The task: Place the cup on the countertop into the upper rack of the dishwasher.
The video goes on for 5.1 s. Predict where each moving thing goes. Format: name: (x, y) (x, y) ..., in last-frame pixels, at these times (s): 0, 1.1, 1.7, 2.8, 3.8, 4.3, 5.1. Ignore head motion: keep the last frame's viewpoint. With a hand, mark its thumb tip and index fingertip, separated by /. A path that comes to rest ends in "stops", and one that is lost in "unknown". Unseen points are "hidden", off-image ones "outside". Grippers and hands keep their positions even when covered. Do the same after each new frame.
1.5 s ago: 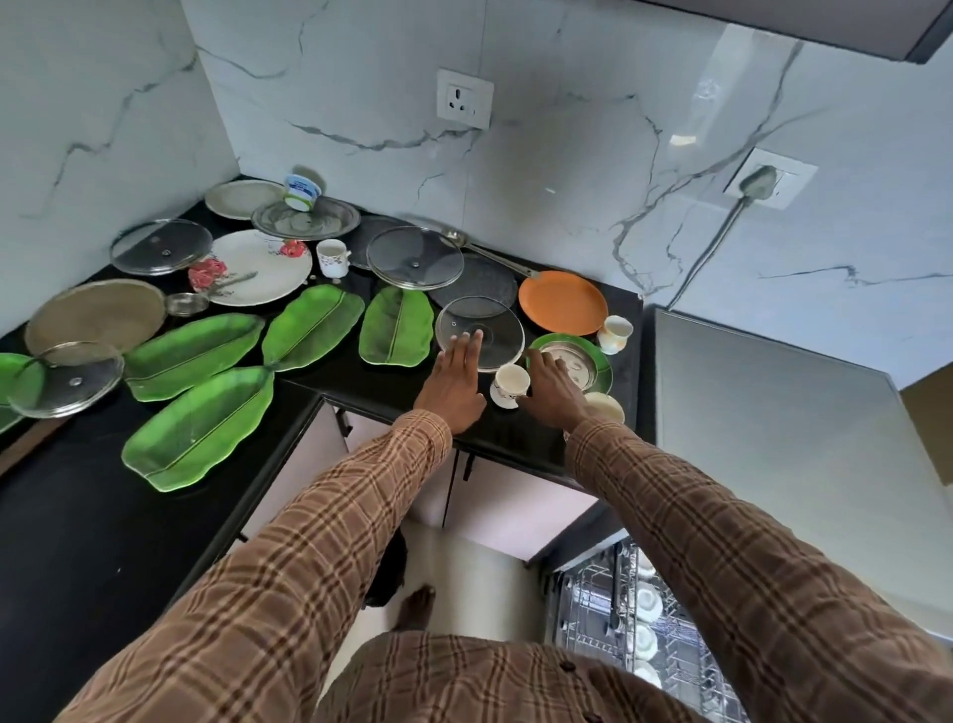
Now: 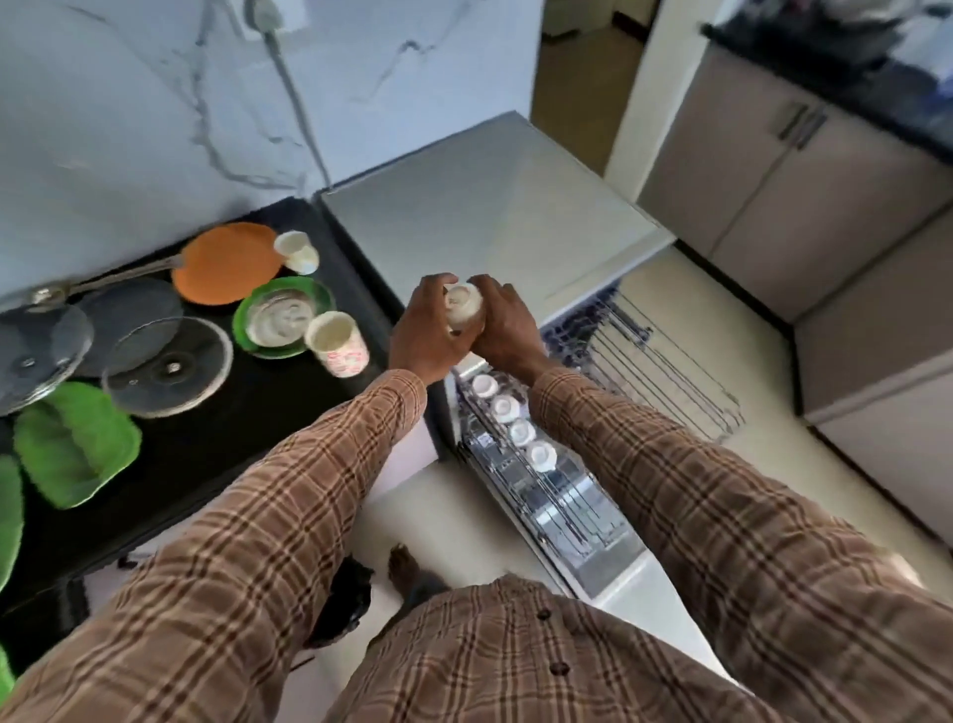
small white cup: (462, 306) (573, 481) (563, 477) stops
small cream and yellow cup: (296, 252) (296, 252) (296, 252) (296, 252) (296, 252) (285, 250) (270, 231)
left hand: (481, 319)/(456, 283) (518, 394)/(553, 358) (518, 395)/(553, 359) (404, 342)/(382, 273) (204, 335)/(151, 303) (212, 314)/(170, 292) (255, 212)/(266, 235)
right hand: (457, 331)/(472, 295) (550, 476)/(593, 477) (541, 476)/(580, 475) (460, 318)/(438, 278) (271, 291)/(254, 257) (280, 266)/(282, 225) (257, 249)/(259, 211)

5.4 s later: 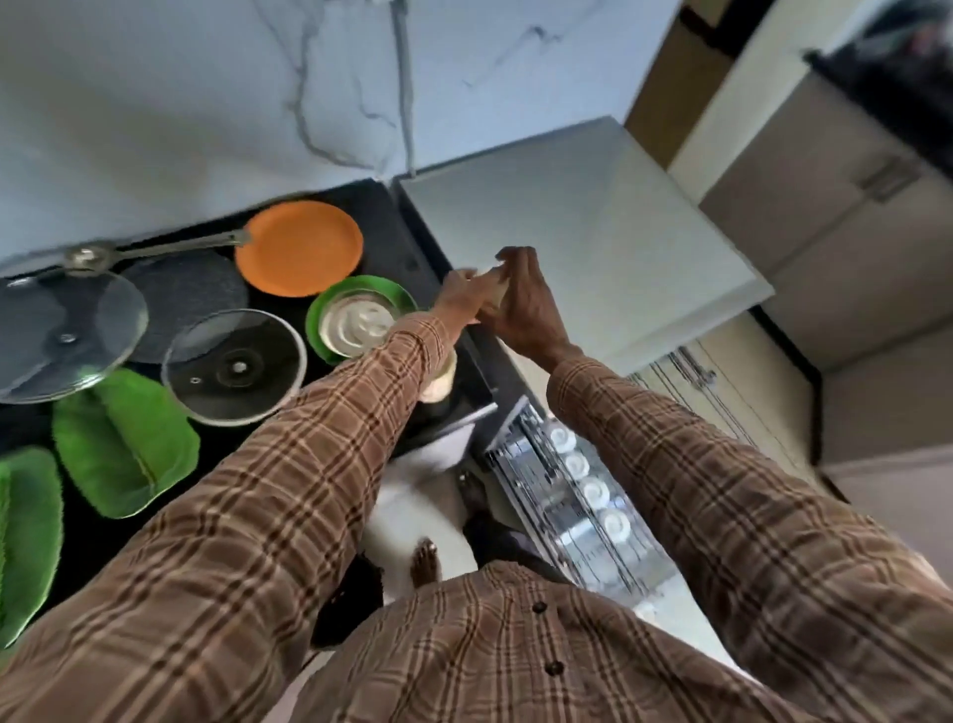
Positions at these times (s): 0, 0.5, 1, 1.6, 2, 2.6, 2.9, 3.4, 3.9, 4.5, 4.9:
small cream and yellow cup: (493, 291) (667, 468) (653, 555) (629, 555) stops
left hand: (511, 268)/(496, 289) (674, 474)/(660, 433) (631, 554)/(639, 515) (641, 548)/(637, 511) (687, 503)/(683, 453) (441, 364)/(398, 296) (201, 472)/(73, 426) outside outside outside outside
right hand: (472, 308)/(504, 265) (648, 480)/(692, 453) (647, 564)/(665, 555) (645, 571)/(646, 538) (694, 504)/(690, 484) (477, 334)/(474, 245) (247, 400)/(165, 314) outside outside outside outside

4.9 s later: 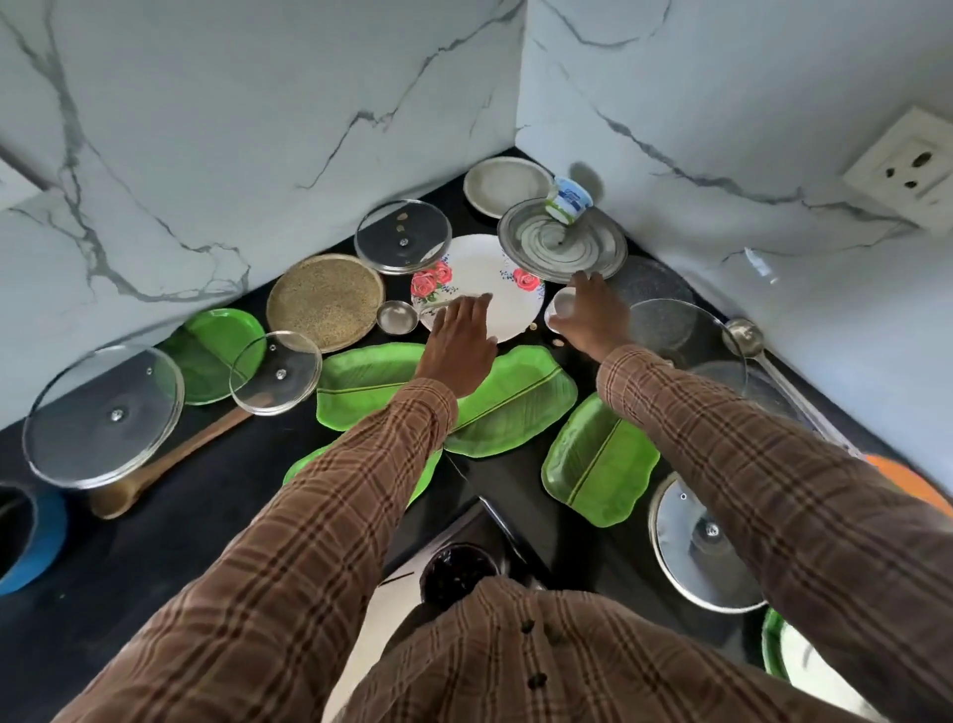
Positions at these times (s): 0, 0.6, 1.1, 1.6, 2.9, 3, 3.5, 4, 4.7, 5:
white patterned teacup: (561, 309) (704, 487) outside outside outside outside outside stops
left hand: (491, 337)/(484, 296) (732, 521)/(700, 480) outside outside outside outside outside outside outside outside
right hand: (553, 319)/(576, 288) (666, 512)/(740, 493) outside outside outside outside outside outside outside outside

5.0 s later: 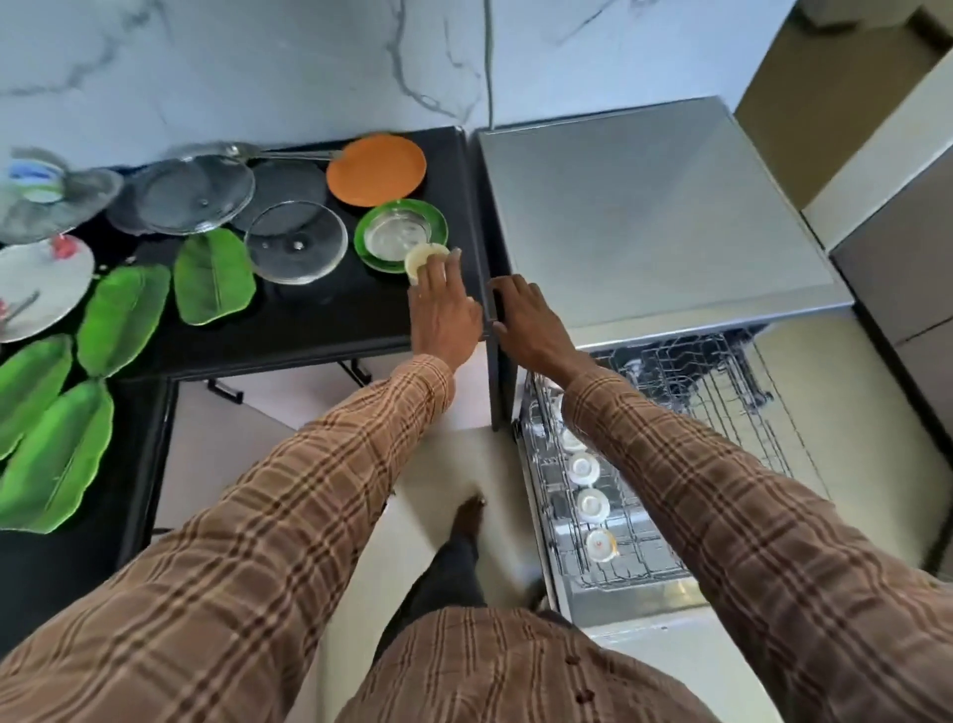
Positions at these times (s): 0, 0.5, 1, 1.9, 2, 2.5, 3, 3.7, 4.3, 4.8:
red floral mug: (424, 264) (434, 267) (573, 260) (661, 534) (654, 530) (645, 534) (648, 533) (639, 527) (640, 527) (645, 533)
left hand: (468, 305)/(452, 259) (452, 282)/(423, 244) (571, 219)/(558, 239) (646, 495)/(646, 505) (629, 492)/(631, 500) (613, 494)/(620, 496) (610, 501)/(622, 497) (613, 507)/(626, 498) (617, 516)/(633, 496) (579, 438)/(589, 425)
right hand: (499, 326)/(496, 287) (473, 319)/(471, 276) (549, 286)/(602, 252) (654, 559)/(688, 532) (646, 553)/(680, 526) (637, 546)/(666, 526) (638, 541)/(672, 524) (630, 542)/(658, 514) (639, 561)/(663, 513) (631, 504)/(639, 481)

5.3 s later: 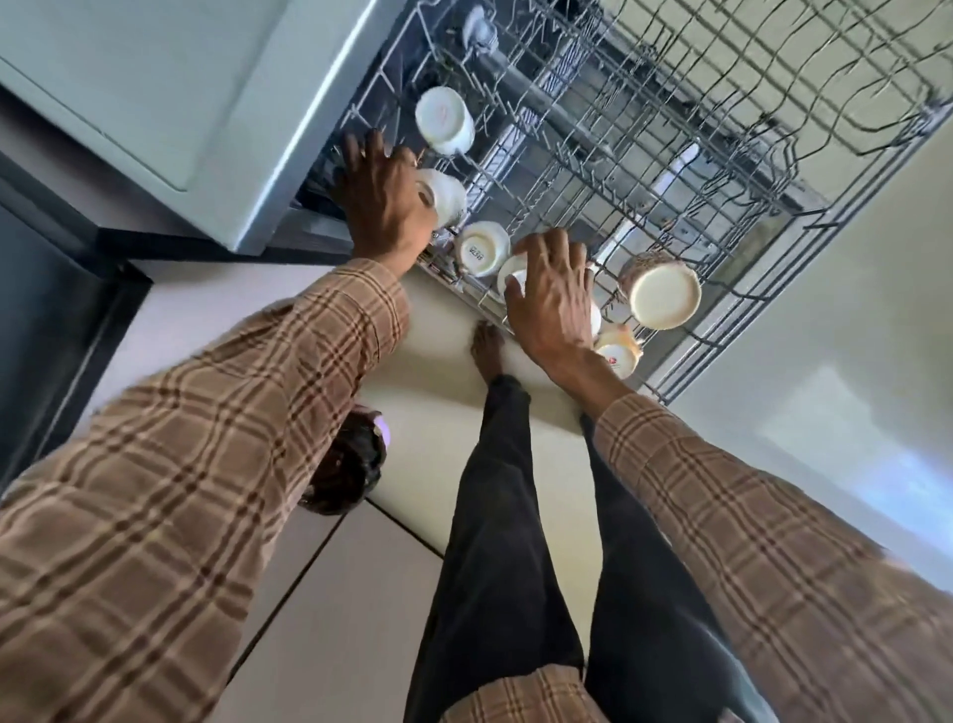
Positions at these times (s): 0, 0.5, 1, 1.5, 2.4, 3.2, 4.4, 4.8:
left hand: (416, 198)/(407, 156) (473, 211)/(442, 159) (461, 233)/(455, 184) (455, 236)/(452, 177) (489, 278)/(507, 233) (492, 276)/(503, 232) unknown
right hand: (515, 284)/(524, 252) (472, 258)/(503, 227) (475, 257)/(499, 224) (500, 260)/(523, 228) (523, 300)/(549, 256) (560, 339)/(583, 292) unknown

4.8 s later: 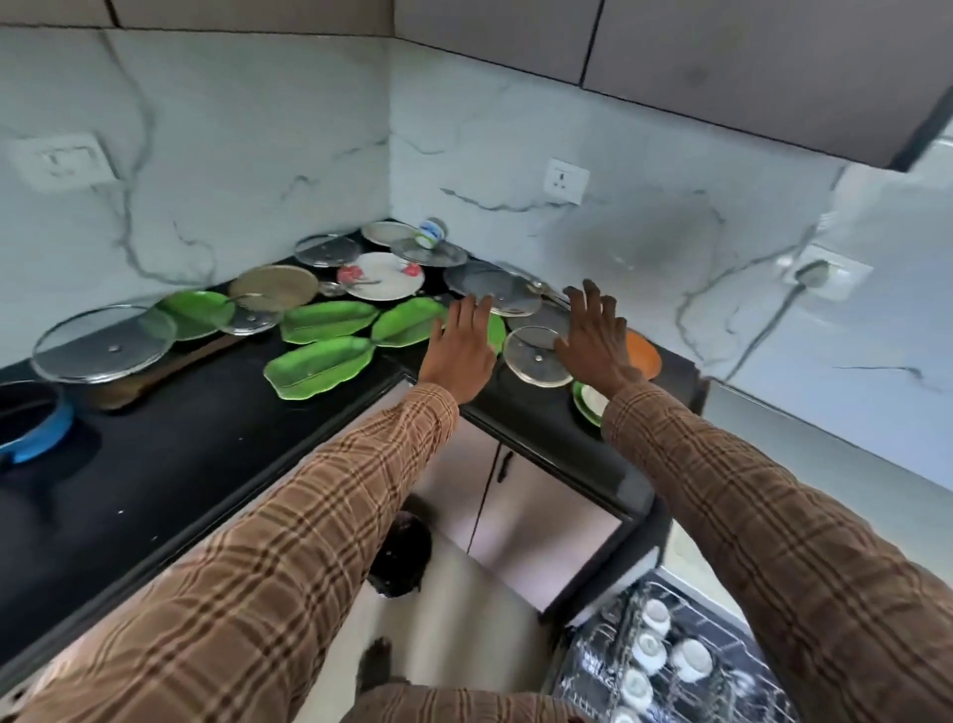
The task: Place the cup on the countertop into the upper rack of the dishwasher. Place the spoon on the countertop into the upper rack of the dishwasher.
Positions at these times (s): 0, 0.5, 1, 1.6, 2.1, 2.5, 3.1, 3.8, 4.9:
short steel ladle spoon: (338, 286) (338, 286) (338, 286) (338, 286) (327, 284) (366, 262) (561, 359) (847, 685) outside
left hand: (487, 356)/(480, 303) (441, 345)/(432, 305) (381, 332)/(372, 303) (302, 314)/(287, 294) (289, 309)/(284, 290) (336, 264)/(338, 277) (546, 364)/(561, 360) (826, 663)/(840, 646) outside
right hand: (558, 343)/(573, 294) (503, 348)/(508, 314) (428, 333)/(430, 311) (345, 292)/(347, 286) (328, 284)/(324, 282) (370, 260)/(373, 258) (526, 358)/(563, 342) (794, 654)/(854, 699) outside

